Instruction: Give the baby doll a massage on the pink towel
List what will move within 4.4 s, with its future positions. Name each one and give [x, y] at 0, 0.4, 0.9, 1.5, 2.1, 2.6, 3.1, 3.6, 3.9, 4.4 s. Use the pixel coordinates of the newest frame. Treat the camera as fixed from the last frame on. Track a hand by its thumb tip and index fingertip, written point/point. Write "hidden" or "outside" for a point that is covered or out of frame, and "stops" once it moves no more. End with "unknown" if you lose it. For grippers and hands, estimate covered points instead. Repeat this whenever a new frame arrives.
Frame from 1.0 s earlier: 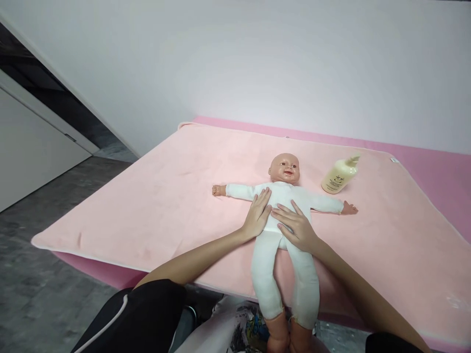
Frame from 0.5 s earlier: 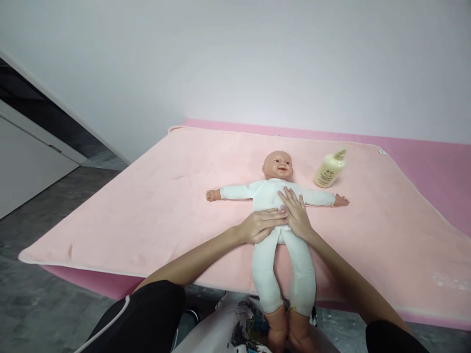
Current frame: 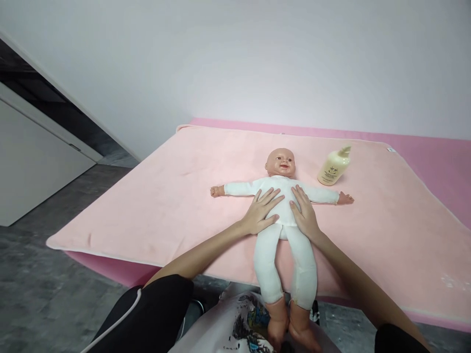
left hand: [280, 217]/[285, 197] [273, 207]/[268, 185] [266, 202]/[268, 187] [277, 215]/[283, 197] [270, 204]/[270, 186] [270, 204]/[270, 186] unknown
right hand: [291, 203]/[291, 188] [280, 223]/[270, 217] [281, 212]/[281, 193] [296, 201]/[298, 187] [296, 201]/[297, 187] [280, 219]/[270, 209] [286, 206]/[286, 191] [290, 204]/[288, 186] [302, 193]/[304, 185] [327, 189]/[329, 190]

